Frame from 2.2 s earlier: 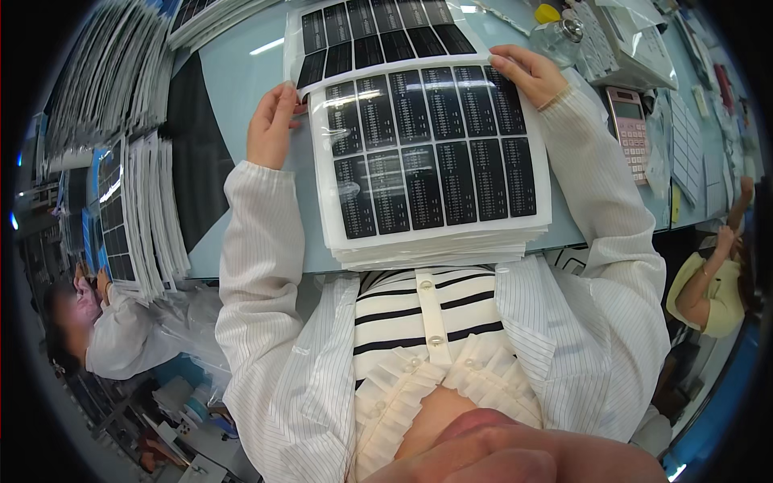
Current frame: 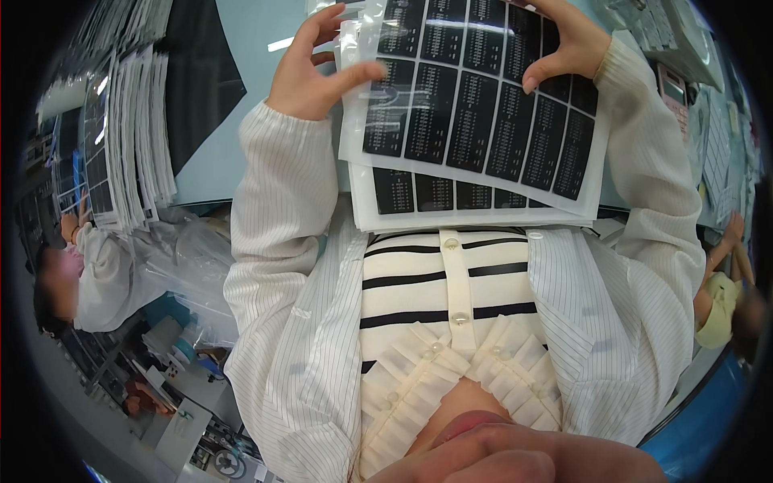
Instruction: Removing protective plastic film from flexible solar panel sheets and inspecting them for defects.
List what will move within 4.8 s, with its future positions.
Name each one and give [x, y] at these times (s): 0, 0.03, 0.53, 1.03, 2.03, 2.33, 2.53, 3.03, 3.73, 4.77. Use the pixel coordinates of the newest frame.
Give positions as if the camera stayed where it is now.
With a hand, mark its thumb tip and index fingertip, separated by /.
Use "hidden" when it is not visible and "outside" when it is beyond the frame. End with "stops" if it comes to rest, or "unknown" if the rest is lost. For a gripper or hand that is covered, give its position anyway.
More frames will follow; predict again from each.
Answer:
white sheet with twelve black panels: [471, 75] [470, 76] [496, 74] [481, 38] [478, 128] [469, 127] [470, 131] [466, 133] [467, 121] [462, 91]
clear protective plastic film: [471, 75] [470, 76] [496, 74] [488, 37] [488, 128] [476, 126] [475, 129] [468, 132] [505, 161] [672, 269]
left hand: [374, 61]/[346, 18] [378, 83]/[347, 17] [361, 64]/[331, 24] [273, 58]/[332, 42] [365, 81]/[366, 36] [331, 28]/[367, 33] [326, 22]/[365, 41] [343, 35]/[345, 61] [344, 36]/[332, 62] [331, 22]/[314, 47]
right hand: [526, 88]/outside [527, 87]/outside [555, 27]/outside [613, 16]/outside [567, 57]/[551, 6] [400, 10]/outside [391, 9]/[371, 7] [416, 74]/[413, 65] [579, 209]/[578, 215] [736, 274]/[739, 261]

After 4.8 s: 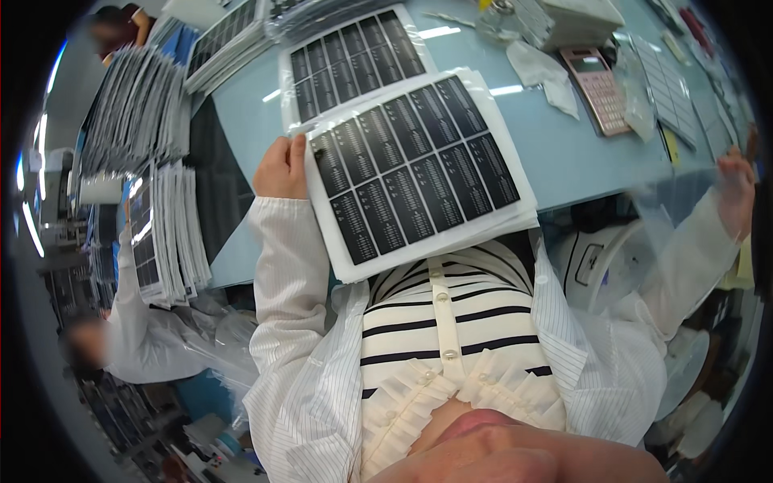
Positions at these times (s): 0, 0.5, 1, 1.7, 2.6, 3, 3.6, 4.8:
clear protective plastic film: [670, 229] [265, 155] [179, 317] [248, 367] hidden hidden hidden hidden
left hand: [298, 137]/[294, 156] [350, 202]/[242, 130] [179, 325]/[172, 315] [262, 395]/[245, 404] [328, 188]/[311, 205] [320, 183]/[306, 203] [324, 182]/[317, 207] [304, 188]/[299, 211]
right hand: [733, 180]/[728, 165] [323, 114]/[233, 84] [291, 171]/[204, 115] [402, 152]/[345, 133] [508, 147]/[520, 138] [502, 151]/[517, 128] [514, 129]/[529, 149] [544, 126]/[554, 140]

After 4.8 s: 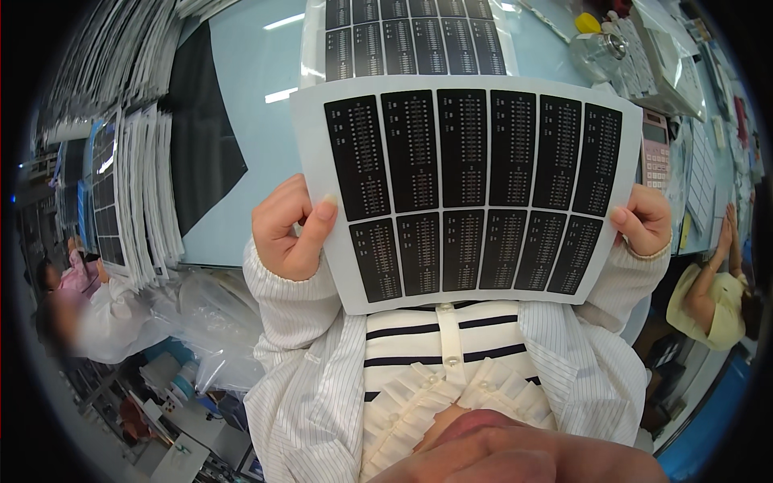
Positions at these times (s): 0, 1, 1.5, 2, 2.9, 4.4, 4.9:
white sheet with twelve black panels: [473, 208] [451, 170] [443, 173] [442, 175] [448, 180] [438, 185] [441, 180]
left hand: [329, 201]/[316, 224] [301, 179]/[296, 194] [292, 187]/[288, 200] [288, 187]/[287, 200] [261, 197]/[266, 210] [236, 203]/[250, 215] [236, 196]/[251, 213]
right hand: [618, 212]/[616, 222] [636, 186]/[628, 187] [638, 186]/[629, 189] [636, 185]/[629, 189] [625, 189]/[618, 185] [611, 192]/[604, 192] [611, 193]/[606, 194]

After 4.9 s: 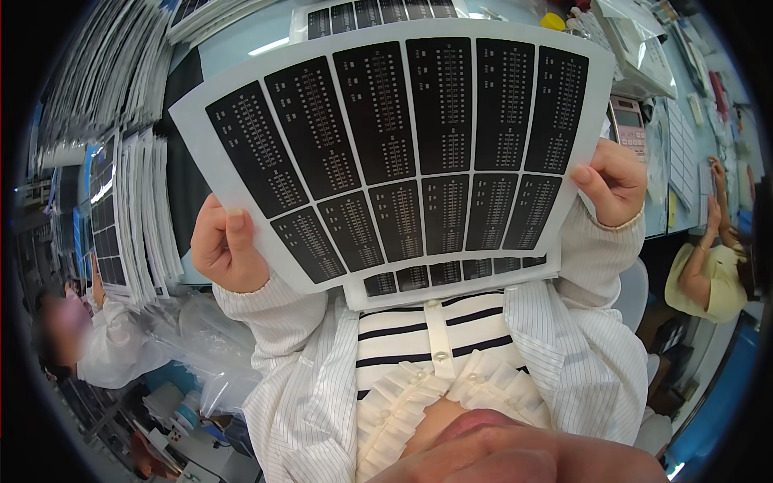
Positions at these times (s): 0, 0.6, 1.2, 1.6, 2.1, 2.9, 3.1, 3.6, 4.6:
white sheet with twelve black panels: [415, 178] [409, 179] [400, 182] [397, 184] [398, 184] [394, 182] [395, 181] [396, 179] [382, 98]
left hand: [235, 206]/[248, 223] [226, 213]/[242, 225] [216, 219]/[238, 218] [210, 222]/[233, 215] [211, 223]/[234, 211] [207, 227]/[229, 214] [209, 226]/[230, 212] [208, 220]/[230, 215] [139, 186]/[163, 180]
right hand: [577, 172]/[574, 175] [570, 175]/[568, 176] [561, 176]/[560, 179] [558, 179]/[559, 180] [554, 182]/[557, 182] [550, 183]/[557, 186] [551, 182]/[555, 183] [552, 177]/[556, 181] [587, 69]/[589, 92]

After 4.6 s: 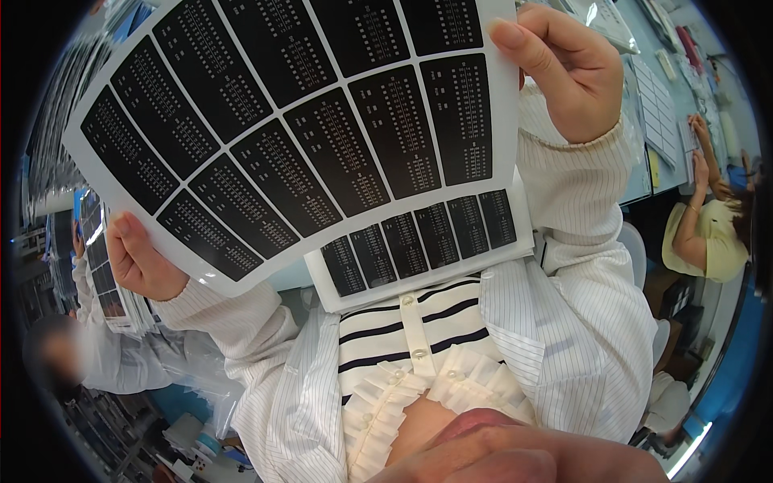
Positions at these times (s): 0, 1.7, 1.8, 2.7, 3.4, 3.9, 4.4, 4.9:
white sheet with twelve black panels: [290, 109] [305, 97] [305, 97] [322, 83] [333, 84] [340, 83] [347, 82] [352, 81]
left hand: [119, 219]/[139, 212] [125, 201]/[154, 203] [125, 199]/[154, 202] [142, 184]/[162, 185] [156, 176]/[172, 179] [161, 167]/[177, 173] [170, 162]/[185, 172] [179, 159]/[194, 176]
right hand: [497, 27]/[508, 51] [555, 35]/[539, 33] [557, 35]/[541, 32] [575, 32]/[559, 31] [588, 37]/[575, 24] [597, 39]/[585, 29] [601, 41]/[590, 31] [606, 44]/[593, 31]

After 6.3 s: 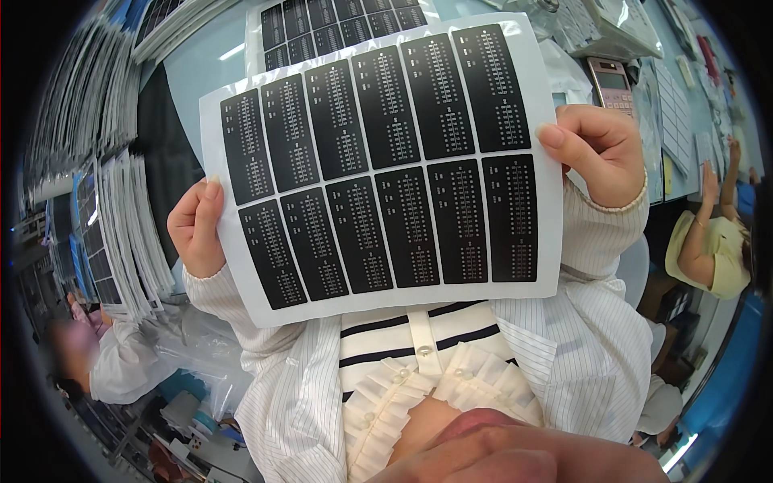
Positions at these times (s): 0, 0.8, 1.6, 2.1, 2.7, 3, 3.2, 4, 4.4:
white sheet with twelve black panels: [377, 171] [389, 175] [397, 182] [400, 181] [393, 177] [387, 164] [380, 155] [373, 134] [381, 131]
left hand: [208, 184]/[226, 203] [235, 190]/[239, 219] [243, 197]/[243, 229] [245, 197]/[246, 229] [241, 198]/[244, 227] [237, 186]/[246, 209] [231, 179]/[242, 200] [221, 164]/[243, 162] [230, 156]/[252, 156]
right hand: [551, 135]/[551, 158] [553, 148]/[557, 167] [577, 137]/[579, 154] [581, 136]/[587, 158] [570, 133]/[570, 148] [559, 110]/[551, 125] [549, 96]/[538, 113] [526, 71]/[510, 88] [536, 68]/[519, 75]

